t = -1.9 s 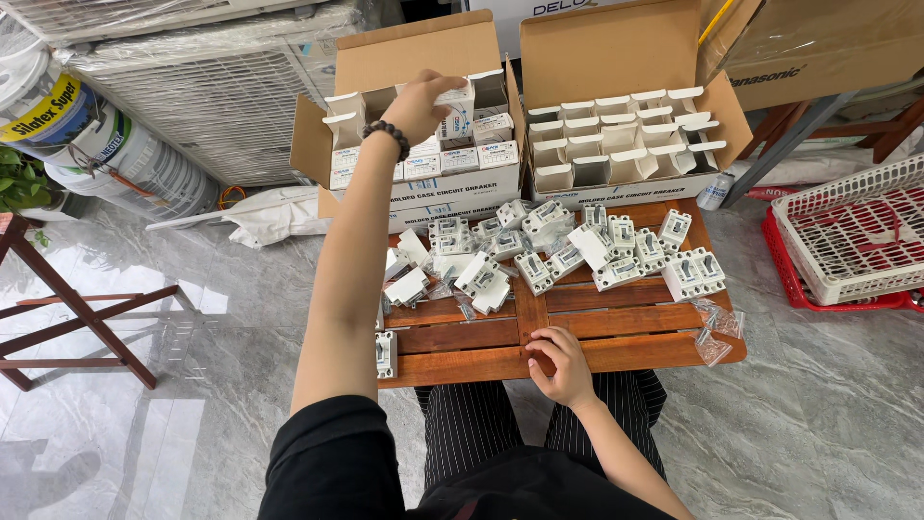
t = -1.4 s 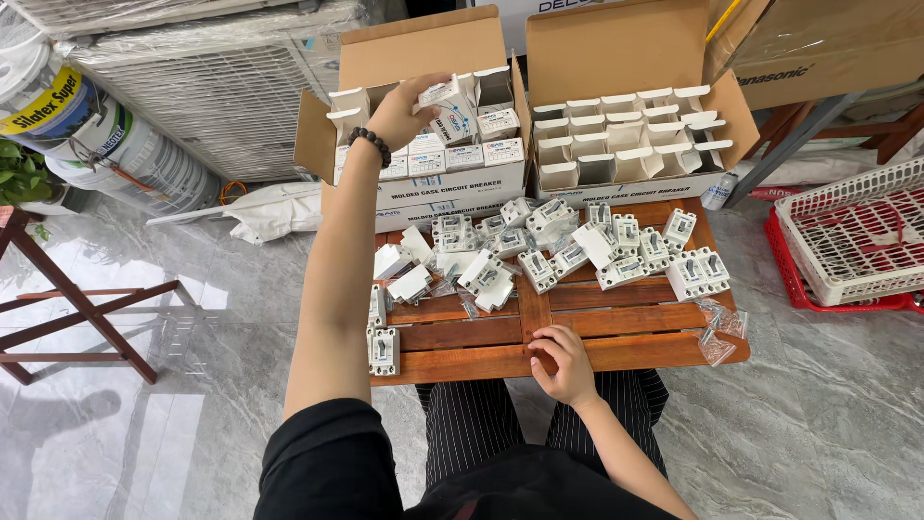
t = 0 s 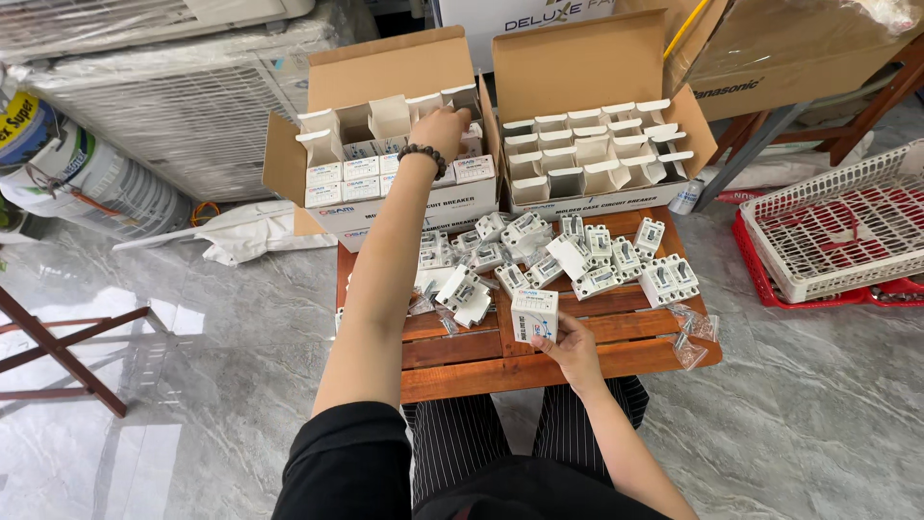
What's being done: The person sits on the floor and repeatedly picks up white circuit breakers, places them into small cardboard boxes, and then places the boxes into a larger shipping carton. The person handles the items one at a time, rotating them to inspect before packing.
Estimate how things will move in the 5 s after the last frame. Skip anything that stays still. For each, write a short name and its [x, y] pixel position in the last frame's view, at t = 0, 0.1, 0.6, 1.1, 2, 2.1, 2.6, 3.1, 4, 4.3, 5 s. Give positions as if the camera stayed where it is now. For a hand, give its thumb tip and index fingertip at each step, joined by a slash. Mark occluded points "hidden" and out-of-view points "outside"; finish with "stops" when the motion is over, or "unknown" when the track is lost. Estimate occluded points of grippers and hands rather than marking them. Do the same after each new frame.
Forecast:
closed small white printed box: [534, 316] [534, 314] [533, 315] [531, 269] [462, 120] [463, 120] [471, 131] [475, 145] stops
closed small white printed box: [471, 137] [471, 136] [439, 148] hidden hidden hidden hidden hidden [432, 152] stops
small white box with open flap: [319, 146] [319, 146] [319, 146] [319, 146] [319, 146] [319, 146] [319, 146] [319, 146] [311, 143] [284, 121] [415, 347]
left hand: [462, 151]/[463, 131] [459, 152]/[464, 129] [431, 159]/[453, 140] [477, 153]/[466, 129] [464, 119]/[454, 82] [463, 116]/[456, 79] [475, 121]/[491, 99] [489, 158]/[480, 129] [333, 143]/[320, 147] [248, 101]/[251, 119] [437, 341]/[427, 352]
right hand: [531, 337]/[542, 307] [530, 335]/[542, 306] [530, 338]/[539, 311] [528, 297]/[543, 270] [534, 336]/[530, 325] [534, 336]/[530, 325] [537, 339]/[530, 329] [536, 341]/[530, 332] [539, 341]/[532, 332] [542, 343]/[535, 334] [442, 373]/[445, 346]

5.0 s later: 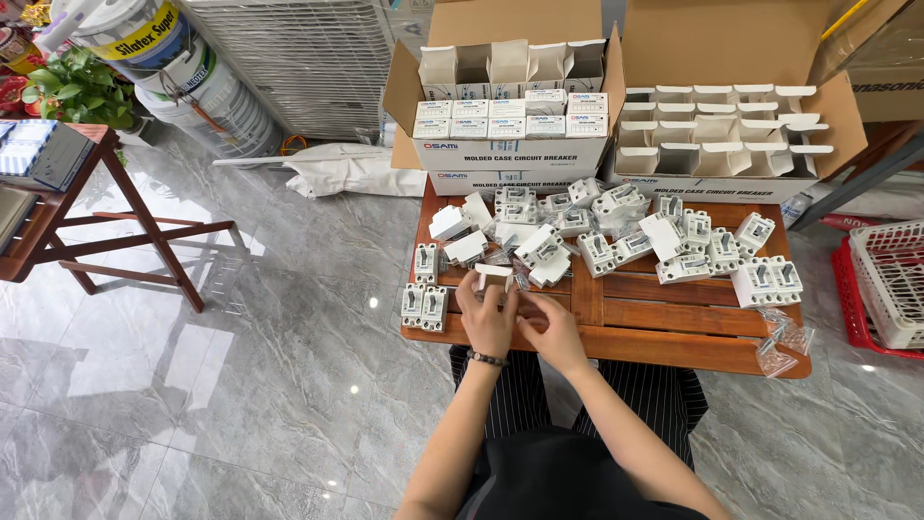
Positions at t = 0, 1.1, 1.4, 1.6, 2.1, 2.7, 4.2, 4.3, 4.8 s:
white circuit breaker: [550, 269] [551, 274] [572, 294] [584, 309] [594, 332] [585, 335] [587, 336] stops
left hand: [512, 286]/[500, 294] [469, 343]/[470, 345] [539, 356]/[539, 349] [565, 342]/[562, 304] [567, 345]/[564, 304] [559, 349]/[551, 307] [548, 328]/[574, 351] [549, 330]/[573, 353] [575, 363]/[554, 343]
right hand: [512, 316]/[518, 293] [546, 294]/[575, 271] [568, 303]/[593, 285] [579, 317]/[606, 298] [602, 354]/[625, 313] [604, 356]/[625, 315] [637, 329]/[627, 325] [640, 329]/[626, 327] [629, 334]/[629, 326]

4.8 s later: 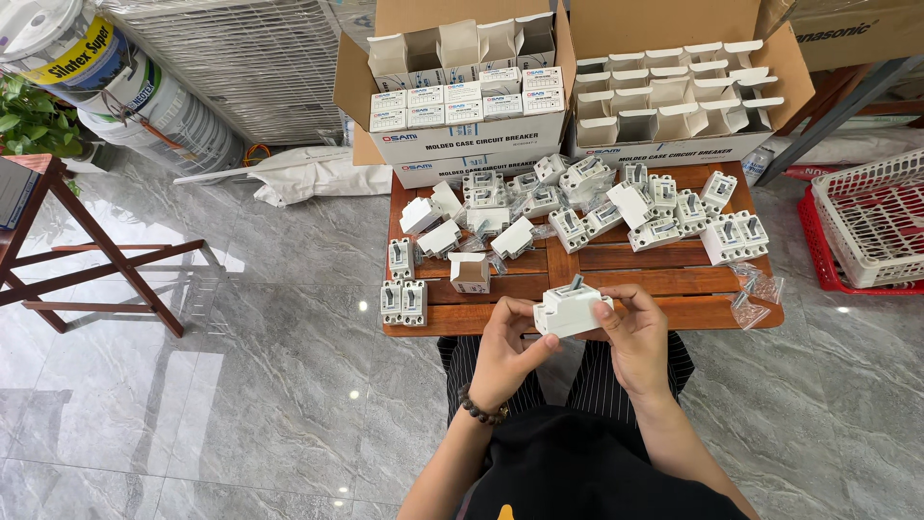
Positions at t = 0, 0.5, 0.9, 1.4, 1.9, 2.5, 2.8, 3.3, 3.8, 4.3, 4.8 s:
white circuit breaker: [572, 311] [569, 306] [566, 309] [556, 312] [551, 312] [574, 306] [573, 308] [560, 307] [565, 311] [584, 311] [588, 316]
left hand: [555, 336]/[533, 319] [540, 327]/[530, 286] [533, 325]/[528, 283] [518, 315]/[522, 297] [516, 314]/[523, 286] [543, 332]/[533, 290] [543, 322]/[536, 280] [572, 314]/[542, 285] [544, 303]/[554, 286] [557, 307]/[576, 290] [561, 310]/[582, 298]
right hand: [605, 301]/[605, 293] [590, 322]/[607, 282] [602, 314]/[604, 292] [586, 326]/[594, 322] [580, 334]/[586, 315] [614, 305]/[613, 281] [588, 329]/[609, 282] [560, 335]/[579, 284] [568, 331]/[578, 285] [568, 325]/[592, 277] [608, 309]/[594, 296]

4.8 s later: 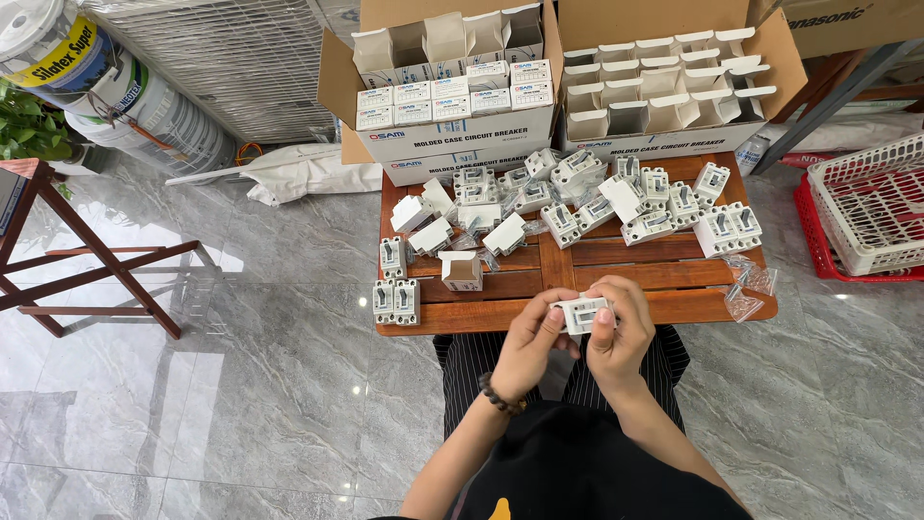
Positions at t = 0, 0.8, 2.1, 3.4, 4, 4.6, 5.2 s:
small white box with open flap: [461, 270] [461, 270] [461, 270] [461, 270] [461, 270] [466, 265] [555, 272]
white circuit breaker: [582, 315] [571, 314] [538, 308] [468, 306] [474, 299] [461, 296] [535, 297]
left hand: [555, 308]/[575, 296] [536, 301]/[555, 297] [498, 299]/[523, 279] [465, 322]/[454, 293] [467, 317]/[457, 281] [448, 312]/[442, 277] [515, 309]/[513, 275]
right hand: [601, 308]/[588, 293] [572, 313]/[571, 302] [543, 327]/[560, 282] [464, 342]/[477, 265] [527, 300]/[516, 249] [483, 288]/[464, 260] [568, 294]/[555, 274]

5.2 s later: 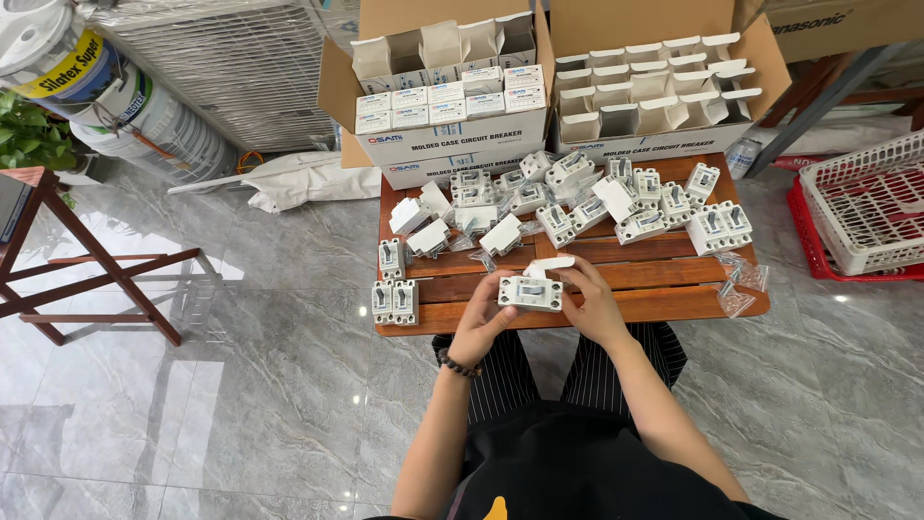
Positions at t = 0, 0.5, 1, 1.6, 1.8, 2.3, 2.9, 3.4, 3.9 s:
small white box with open flap: [550, 270] [545, 279] [540, 289] [537, 274] stops
white circuit breaker: [530, 293] [552, 280] [537, 269] [532, 268] [531, 269] [526, 272] stops
small clear bag of screws: [462, 243] [462, 243] [462, 243] [462, 243] [462, 243] [462, 243] [462, 243] [461, 243] [521, 283]
left hand: [511, 306]/[509, 273] [534, 285]/[538, 258] [525, 280]/[529, 245] [520, 280]/[534, 256] [522, 279]/[537, 258] [519, 284]/[535, 263] [468, 260]/[472, 254] [467, 255]/[460, 241] [525, 298]/[508, 284]
right hand: [563, 291]/[550, 272] [541, 290]/[553, 261] [544, 292]/[551, 279] [547, 292]/[550, 256] [544, 292]/[547, 256] [542, 292]/[544, 271] [547, 305]/[552, 266] [559, 302]/[564, 275] [537, 301]/[536, 286]

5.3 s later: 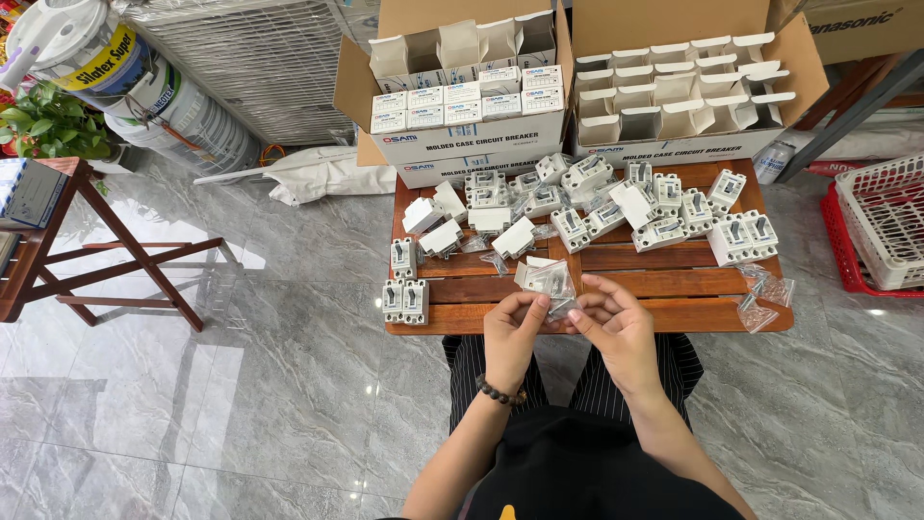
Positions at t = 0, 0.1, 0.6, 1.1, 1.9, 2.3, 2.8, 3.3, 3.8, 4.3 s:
small clear bag of screws: [554, 290] [556, 291] [559, 303] [561, 298] [580, 320] [574, 317] [569, 315] stops
left hand: [546, 296]/[550, 299] [547, 299]/[549, 301] [570, 306]/[569, 304] [552, 285]/[565, 306] [568, 326]/[581, 320] [547, 328]/[566, 311] [564, 314]/[560, 298] [551, 299]/[553, 298] [545, 305]/[544, 298] [555, 322]/[569, 315]
right hand: [573, 315]/[584, 276] [572, 314]/[580, 279] [570, 316]/[581, 282] [577, 309]/[585, 284] [606, 291]/[588, 291] [581, 308]/[588, 285] [570, 319]/[592, 272] [574, 314]/[595, 276] [572, 305]/[568, 301] [580, 301]/[566, 292]

